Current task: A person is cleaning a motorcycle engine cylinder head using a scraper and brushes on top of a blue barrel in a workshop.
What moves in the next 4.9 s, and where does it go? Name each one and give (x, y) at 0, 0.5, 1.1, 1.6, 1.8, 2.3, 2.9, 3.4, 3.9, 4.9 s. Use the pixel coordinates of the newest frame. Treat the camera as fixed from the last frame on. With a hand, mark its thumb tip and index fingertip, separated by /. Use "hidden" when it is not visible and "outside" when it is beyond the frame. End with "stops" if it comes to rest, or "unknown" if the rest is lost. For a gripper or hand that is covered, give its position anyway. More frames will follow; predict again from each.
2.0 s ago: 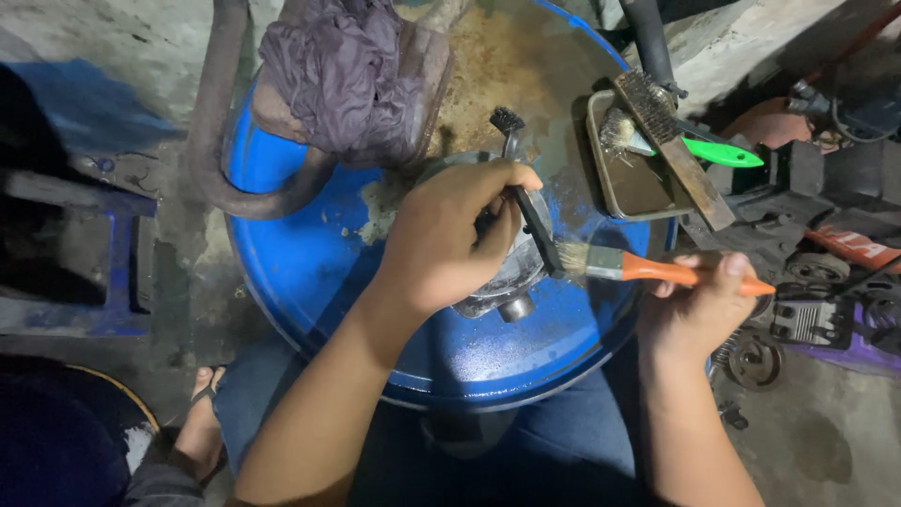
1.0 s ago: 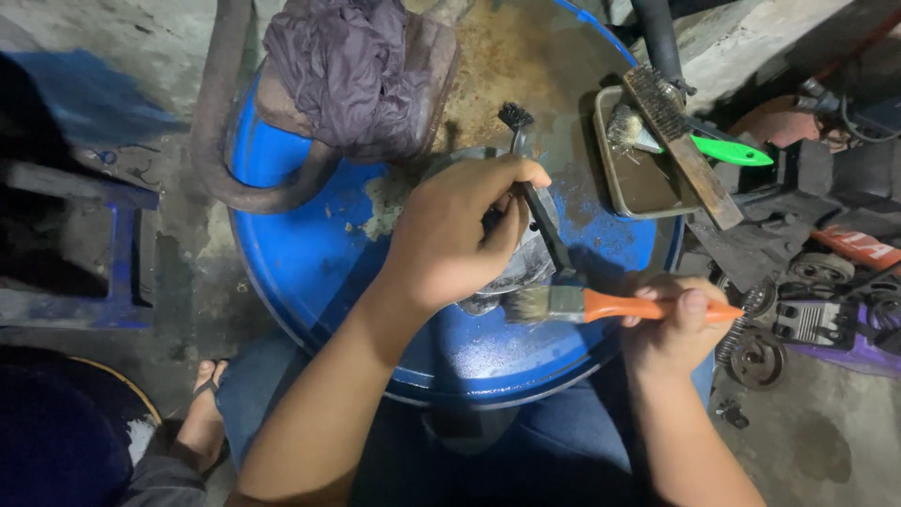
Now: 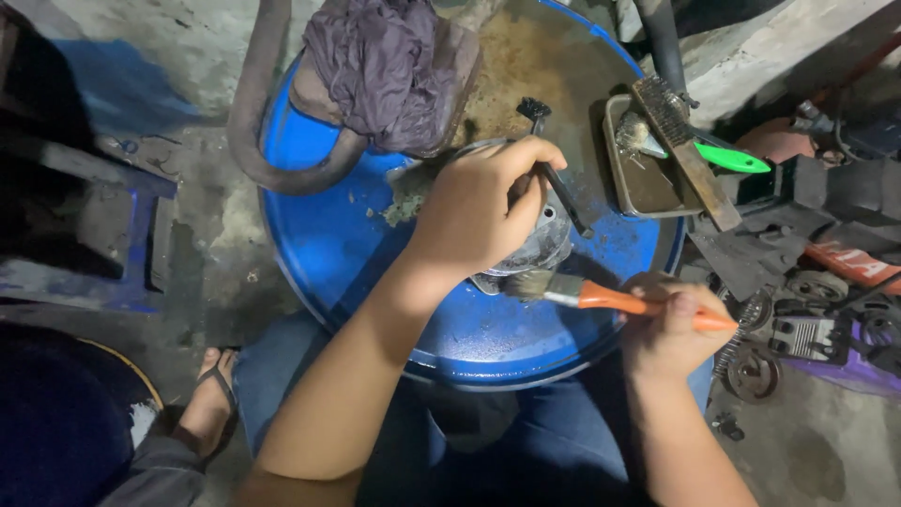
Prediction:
orange-handled paintbrush: (617, 300) (628, 302) (644, 279) (617, 287) (648, 284) (613, 296) (618, 292) (607, 299) (615, 301) (605, 310)
right hand: (684, 290)/(653, 301) (702, 290)/(669, 301) (714, 266)/(692, 278) (662, 277)/(647, 277) (705, 281)/(686, 283) (650, 294)/(636, 293) (667, 282)/(650, 283) (654, 289)/(637, 293) (676, 293)/(647, 300) (650, 293)/(632, 308)

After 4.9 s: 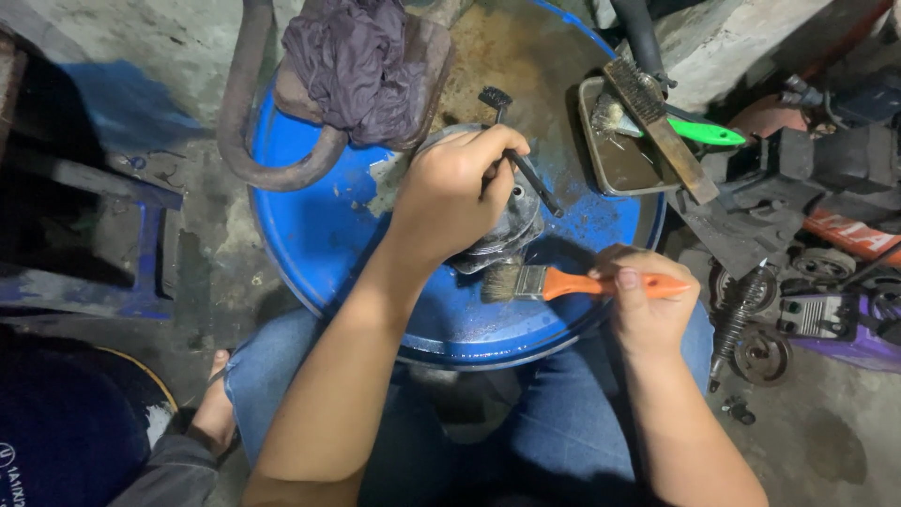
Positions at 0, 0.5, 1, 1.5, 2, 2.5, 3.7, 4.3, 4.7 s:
orange-handled paintbrush: (580, 284) (569, 293) (585, 293) (620, 259) (605, 268) (602, 271) (644, 183) (633, 183) (629, 174)
left hand: (500, 160)/(520, 162) (502, 158)/(522, 162) (502, 159)/(521, 163) (500, 159)/(524, 155) (501, 160)/(520, 164) (502, 159)/(521, 164) (484, 166)/(541, 128) (510, 150)/(543, 132) (507, 147)/(544, 136)
right hand: (620, 264)/(607, 281) (594, 277)/(593, 286) (607, 273)/(606, 285) (669, 233)/(642, 259) (640, 231)/(623, 257) (633, 235)/(617, 261) (650, 200)/(664, 174) (622, 211)/(688, 170) (555, 252)/(614, 186)

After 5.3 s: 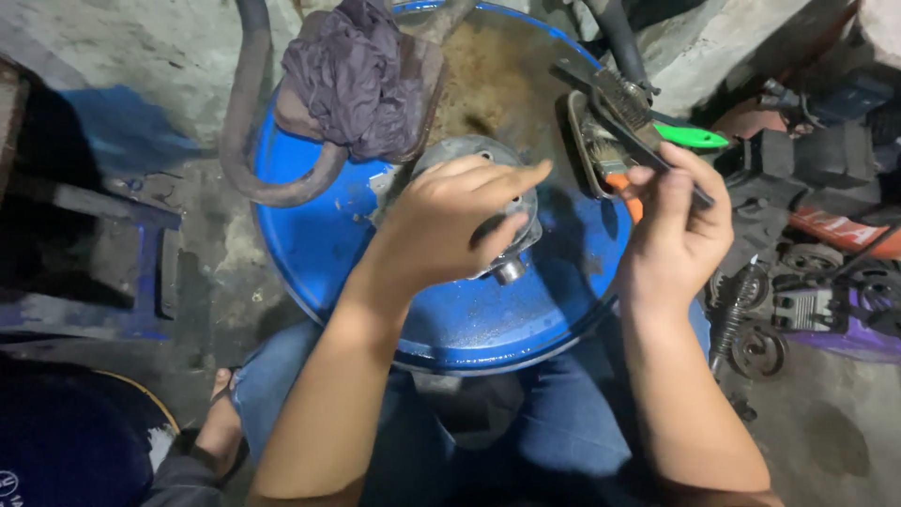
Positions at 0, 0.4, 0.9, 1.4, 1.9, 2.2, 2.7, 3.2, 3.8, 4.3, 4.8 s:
small black scrub brush: (632, 142) (601, 211) (582, 227) (581, 229) (559, 239) (553, 240) (574, 231) (561, 246) (564, 252) (540, 255) (577, 246)
left hand: (517, 210)/(544, 170) (513, 216)/(496, 226) (518, 222)/(517, 167) (502, 199)/(510, 170) (528, 231)/(513, 168) (529, 228)/(513, 165) (515, 206)/(510, 167) (512, 207)/(509, 169) (513, 208)/(510, 170) (511, 201)/(511, 169) (490, 185)/(510, 168)
right hand: (671, 174)/(660, 151) (708, 193)/(656, 193) (634, 187)/(598, 202) (643, 189)/(604, 201) (612, 197)/(583, 214) (605, 196)/(576, 213) (622, 191)/(589, 209) (621, 206)/(591, 222) (629, 221)/(600, 229) (590, 220)/(568, 237) (645, 212)/(620, 225)

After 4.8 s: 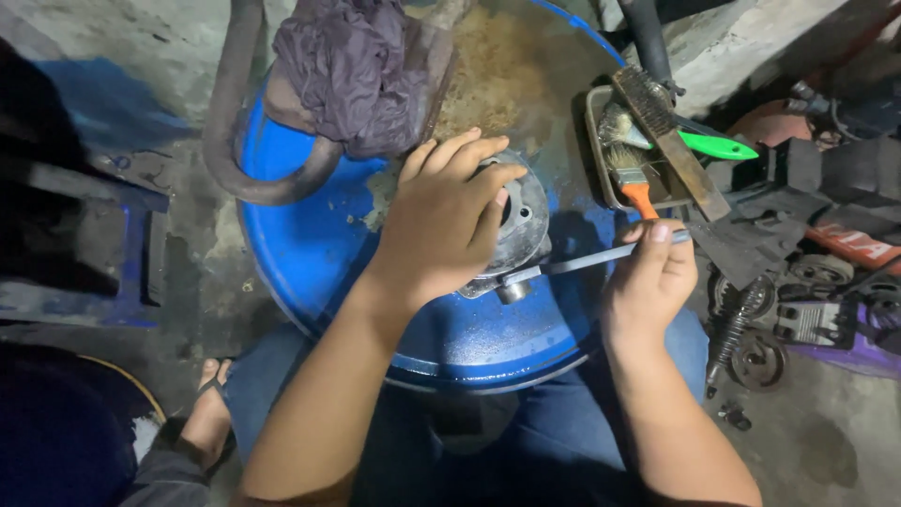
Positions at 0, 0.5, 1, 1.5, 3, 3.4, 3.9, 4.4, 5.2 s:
small black scrub brush: (588, 259) (558, 266) (563, 263) (589, 255) (557, 268) (550, 268) (563, 263) (582, 255) (581, 254)
left hand: (498, 193)/(521, 174) (518, 214)/(521, 175) (520, 212)/(521, 173) (528, 229)/(533, 198) (534, 246)/(538, 195) (531, 238)/(530, 167) (500, 210)/(535, 182) (515, 230)/(540, 222) (522, 220)/(528, 208)
right hand: (666, 229)/(637, 240) (618, 234)/(590, 246) (623, 224)/(601, 235) (658, 222)/(634, 227) (611, 234)/(586, 244) (606, 232)/(578, 238) (621, 225)/(593, 229) (644, 219)/(615, 220) (641, 218)/(612, 214)

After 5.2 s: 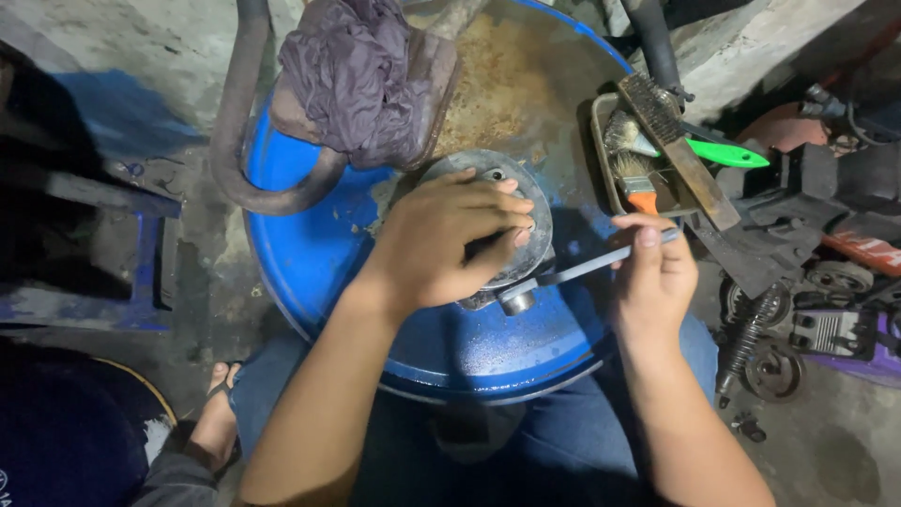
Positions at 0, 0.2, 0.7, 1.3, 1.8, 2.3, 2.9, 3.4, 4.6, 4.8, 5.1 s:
small black scrub brush: (587, 265) (575, 271) (572, 275) (598, 264) (574, 275) (573, 276) (597, 269) (573, 284) (561, 295) (573, 294) (596, 283)
left hand: (525, 233)/(532, 221) (523, 232)/(533, 207) (518, 225)/(470, 136) (460, 202)/(470, 138) (457, 207)/(483, 143) (460, 206)/(489, 146) (457, 208)/(494, 154) (452, 210)/(495, 159) (452, 215)/(491, 207) stops
right hand: (649, 229)/(619, 224) (637, 234)/(602, 233) (632, 238)/(601, 234) (666, 228)/(632, 223) (633, 240)/(602, 236) (639, 244)/(607, 237) (668, 240)/(637, 231) (635, 260)/(606, 251) (624, 277)/(607, 250) (637, 274)/(626, 249) (666, 264)/(649, 233)

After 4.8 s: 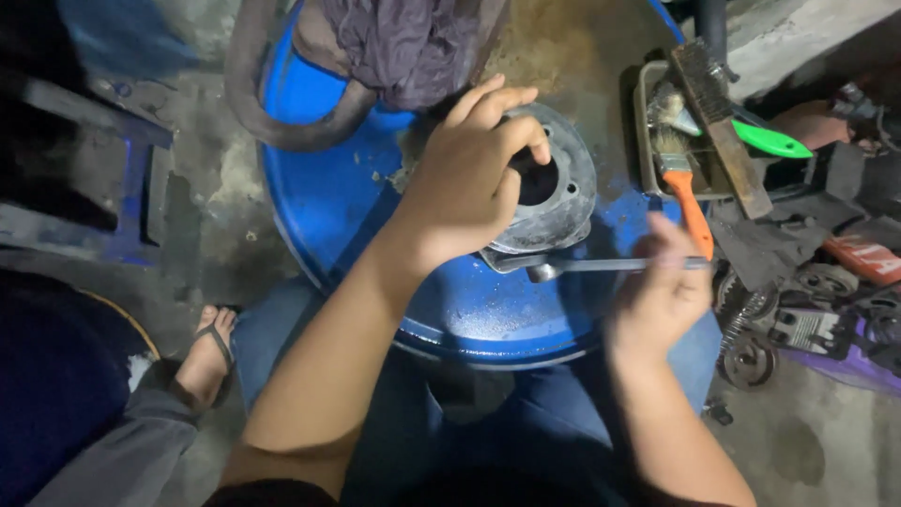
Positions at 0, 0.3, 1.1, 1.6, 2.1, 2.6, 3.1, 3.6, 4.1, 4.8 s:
small black scrub brush: (598, 265) (623, 256) (600, 261) (610, 254) (609, 261) (595, 261) (610, 270) (597, 269) (584, 274) (572, 201)
left hand: (491, 171)/(532, 164) (489, 174)/(534, 166) (496, 172)/(535, 166) (495, 175)/(542, 166) (495, 168)/(541, 167) (488, 172)/(538, 168) (490, 171)/(539, 166) (492, 172)/(540, 164) (488, 173)/(541, 161) (582, 228)/(587, 207)
right hand: (671, 249)/(659, 224) (702, 242)/(685, 209) (672, 242)/(659, 210) (687, 230)/(671, 201) (685, 242)/(669, 211) (666, 240)/(656, 206) (683, 264)/(677, 230) (666, 256)/(663, 225) (652, 267)/(649, 234) (733, 198)/(757, 158)

